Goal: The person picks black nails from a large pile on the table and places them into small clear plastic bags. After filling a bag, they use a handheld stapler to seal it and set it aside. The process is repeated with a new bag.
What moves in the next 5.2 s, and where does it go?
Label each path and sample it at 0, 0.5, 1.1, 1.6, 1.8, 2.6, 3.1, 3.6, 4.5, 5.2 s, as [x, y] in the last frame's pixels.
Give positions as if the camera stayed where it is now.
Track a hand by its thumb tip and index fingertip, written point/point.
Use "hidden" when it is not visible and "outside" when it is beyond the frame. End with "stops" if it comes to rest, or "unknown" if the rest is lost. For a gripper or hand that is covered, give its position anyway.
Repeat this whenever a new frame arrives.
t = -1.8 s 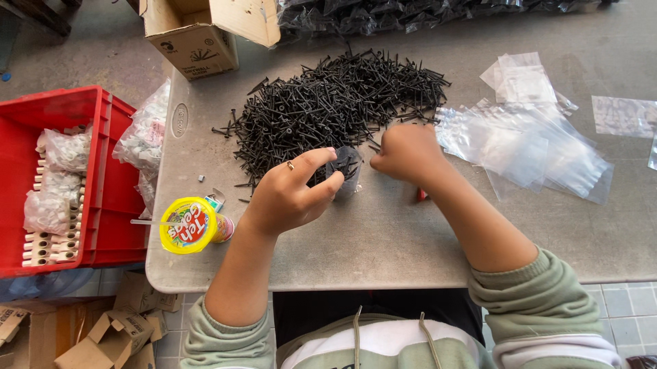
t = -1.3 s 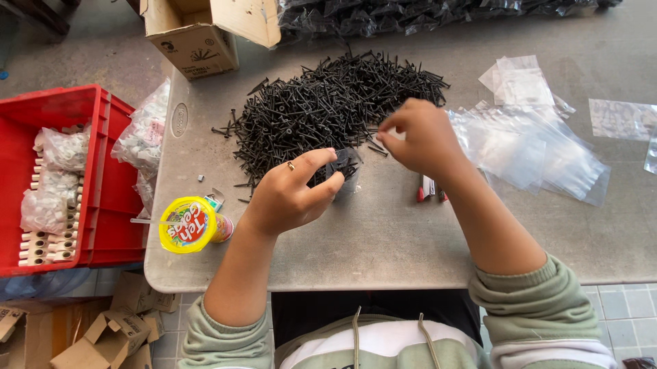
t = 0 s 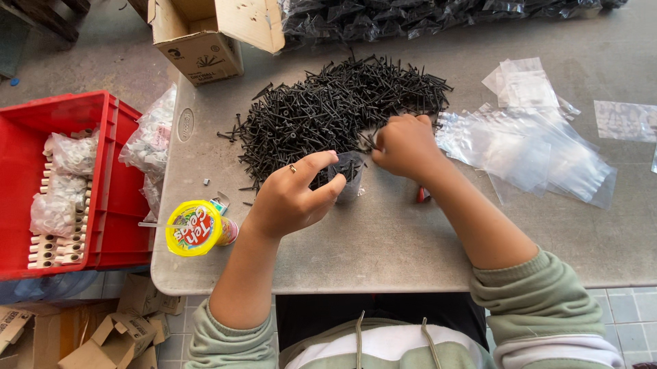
small clear plastic bag of black nails: [348, 175] [346, 175] [350, 178] [347, 176] [347, 176] [377, 190] [376, 194] [376, 204] [376, 202] [365, 194]
left hand: [332, 181]/[341, 180] [336, 184]/[342, 181] [333, 183]/[339, 182] [334, 182]/[342, 180] [331, 182]/[342, 180] [360, 190]/[353, 188] [354, 188]/[349, 190] [350, 194]/[350, 200] [343, 185]/[346, 192] [355, 185]/[348, 183]
right hand: [373, 154]/[381, 153] [362, 149]/[360, 145] [386, 162]/[390, 162] [360, 158]/[358, 157] [365, 174]/[359, 168] [401, 184]/[401, 182] [404, 183]/[406, 189] [407, 183]/[409, 194] [401, 187]/[399, 192] [395, 180]/[386, 176]

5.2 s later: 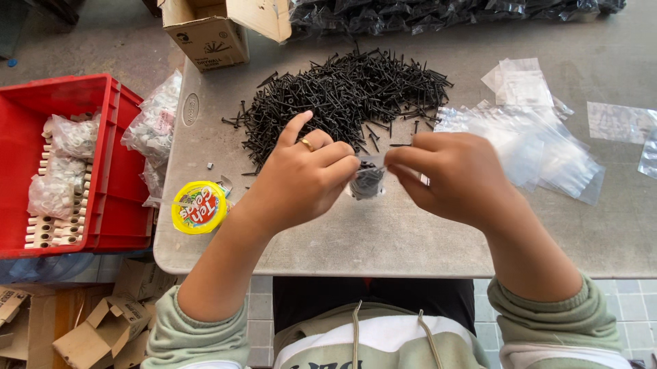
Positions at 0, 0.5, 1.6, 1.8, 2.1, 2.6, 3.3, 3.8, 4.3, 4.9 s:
small clear plastic bag of black nails: [366, 179] [365, 172] [357, 172] [356, 171] [357, 170] [356, 169] [359, 172] [359, 171] [356, 173] [354, 178]
right hand: [395, 167]/[387, 163] [401, 149]/[402, 146] [386, 126]/[385, 123] [387, 128]/[388, 131] [391, 132]/[395, 131] [391, 138]/[398, 139] [365, 158]/[358, 148] [377, 147]/[377, 143] [364, 151]/[359, 151] [355, 174]/[354, 170]

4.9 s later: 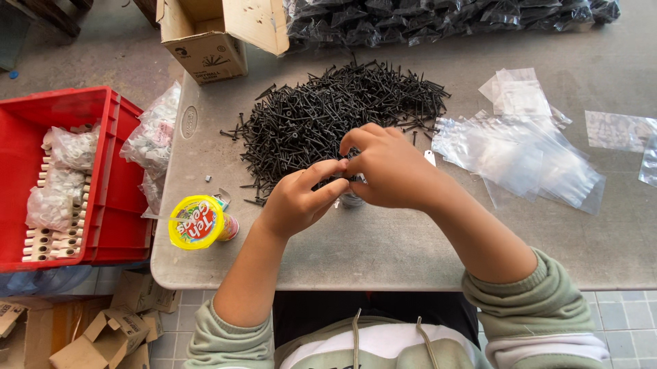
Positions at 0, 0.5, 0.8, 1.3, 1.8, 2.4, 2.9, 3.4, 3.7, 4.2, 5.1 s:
left hand: [344, 183]/[349, 183] [340, 178]/[340, 179] [345, 180]/[346, 179] [348, 183]/[348, 181] [343, 174]/[341, 173] [347, 176]/[338, 179] [355, 189]/[352, 170] [351, 182]/[351, 180] [347, 174]/[350, 178] [336, 177]/[342, 181] [335, 177]/[343, 179]
right hand: [354, 186]/[352, 182] [367, 186]/[366, 180] [378, 184]/[380, 177] [367, 186]/[370, 182] [361, 186]/[358, 161] [359, 187]/[355, 163] [356, 191]/[352, 171] [364, 185]/[361, 177] [362, 172]/[361, 171] [373, 176]/[371, 178] [373, 179]/[369, 185]

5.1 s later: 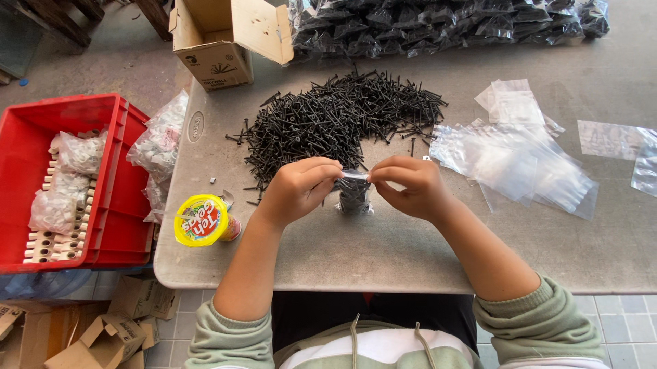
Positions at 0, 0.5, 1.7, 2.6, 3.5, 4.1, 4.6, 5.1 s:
red and silver handheld stapler: [427, 160] [427, 160] [382, 172] [372, 178] [401, 183] stops
left hand: [337, 173]/[345, 175] [342, 182]/[348, 182] [347, 182]/[347, 183] [348, 180]/[348, 183] [353, 178]/[350, 175] [351, 172]/[350, 170] [351, 180]/[351, 172] [352, 184]/[352, 174]
right hand: [373, 176]/[370, 182] [377, 182]/[371, 180] [371, 192]/[375, 165] [362, 193]/[368, 178] [380, 198]/[378, 159] [369, 180]/[369, 168] [368, 181]/[368, 169] [370, 182]/[367, 177]

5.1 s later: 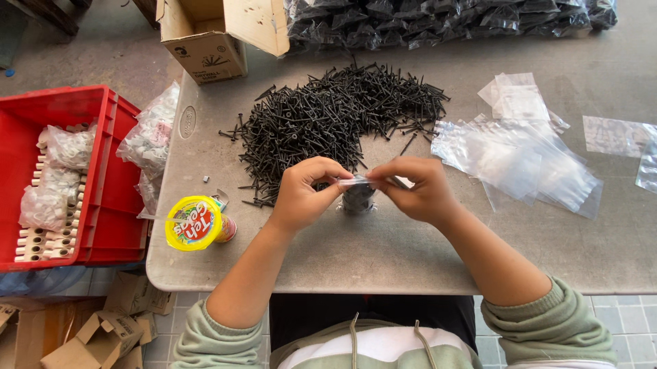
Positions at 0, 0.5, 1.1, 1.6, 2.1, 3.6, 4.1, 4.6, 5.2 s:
red and silver handheld stapler: [404, 182] [404, 182] [404, 182] [404, 182] hidden [428, 154] [381, 184] [379, 183] [407, 174]
left hand: [352, 184]/[352, 174] [348, 176]/[351, 176] [343, 184]/[348, 183] [343, 175]/[346, 177] [345, 186]/[348, 187] [357, 183]/[357, 185] [354, 182]/[355, 187] [371, 193]/[363, 182] [369, 205]/[354, 154]
right hand: [371, 182]/[367, 177] [379, 179]/[380, 178] [388, 180]/[383, 182] [380, 177]/[375, 179] [377, 184]/[376, 189] [410, 167]/[417, 156] [369, 193]/[373, 178] [368, 192]/[373, 179] [410, 191]/[422, 179]

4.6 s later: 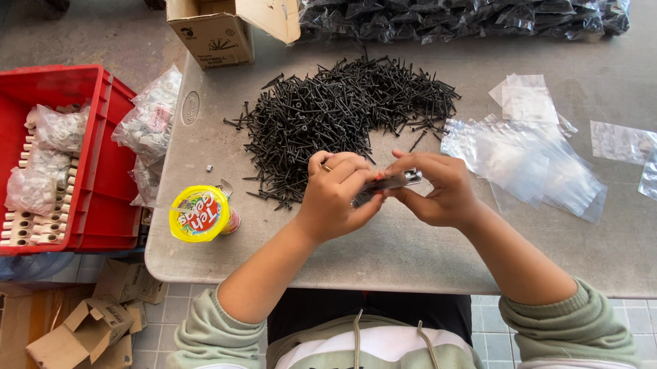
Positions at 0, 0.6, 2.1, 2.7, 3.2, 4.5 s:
small clear plastic bag of black nails: [366, 194] [368, 184] [451, 114] [450, 114] outside outside
red and silver handheld stapler: [393, 181] [415, 174] hidden hidden [374, 237] [374, 237]
empty clear plastic bag: hidden hidden hidden hidden [449, 182] [406, 134]
left hand: [385, 191]/[378, 179] [380, 203]/[368, 151] [467, 125]/[445, 115] [450, 149]/[456, 121] [455, 189]/[460, 158] [389, 128]/[391, 126]
right hand: [382, 190]/[389, 176] [420, 190]/[432, 179] [449, 121]/[467, 111] [452, 141]/[466, 114] [462, 188]/[462, 174] [434, 146]/[427, 120]

